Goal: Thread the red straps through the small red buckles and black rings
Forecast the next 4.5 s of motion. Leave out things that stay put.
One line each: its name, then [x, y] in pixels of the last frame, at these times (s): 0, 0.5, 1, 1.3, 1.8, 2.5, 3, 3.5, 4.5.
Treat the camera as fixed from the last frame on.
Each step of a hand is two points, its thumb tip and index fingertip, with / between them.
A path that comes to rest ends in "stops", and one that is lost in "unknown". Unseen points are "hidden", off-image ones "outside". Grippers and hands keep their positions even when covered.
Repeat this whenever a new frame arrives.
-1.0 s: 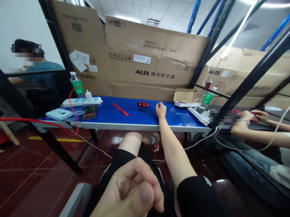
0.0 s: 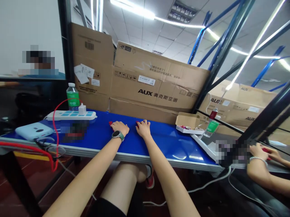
red strap: hidden [132, 125] [139, 120] stops
left hand: [126, 124]/[120, 123] [118, 126]/[120, 123] [133, 127]/[140, 117] [135, 125]/[141, 120] [137, 127]/[140, 124] [138, 127]/[139, 123] stops
right hand: [137, 126]/[138, 123] [135, 128]/[135, 124] [141, 123]/[139, 119] [143, 122]/[141, 119] [139, 124]/[141, 124] [142, 124]/[142, 124] [142, 122]/[143, 125] stops

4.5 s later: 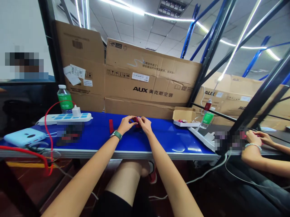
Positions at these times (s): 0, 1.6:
red strap: [135, 119] [147, 115]
left hand: [137, 123]/[137, 119] [143, 129]/[143, 122]
right hand: [140, 118]/[140, 122] [152, 112]/[150, 115]

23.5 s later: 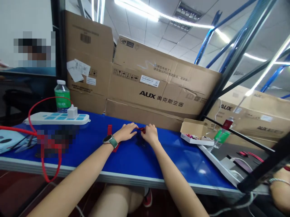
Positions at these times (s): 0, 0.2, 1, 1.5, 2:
left hand: [137, 132]/[139, 129] [136, 132]/[143, 122] [139, 135]/[141, 131] stops
right hand: [143, 132]/[145, 131] [144, 126]/[142, 125] [142, 132]/[142, 131] [143, 131]/[143, 133] [144, 129]/[144, 133]

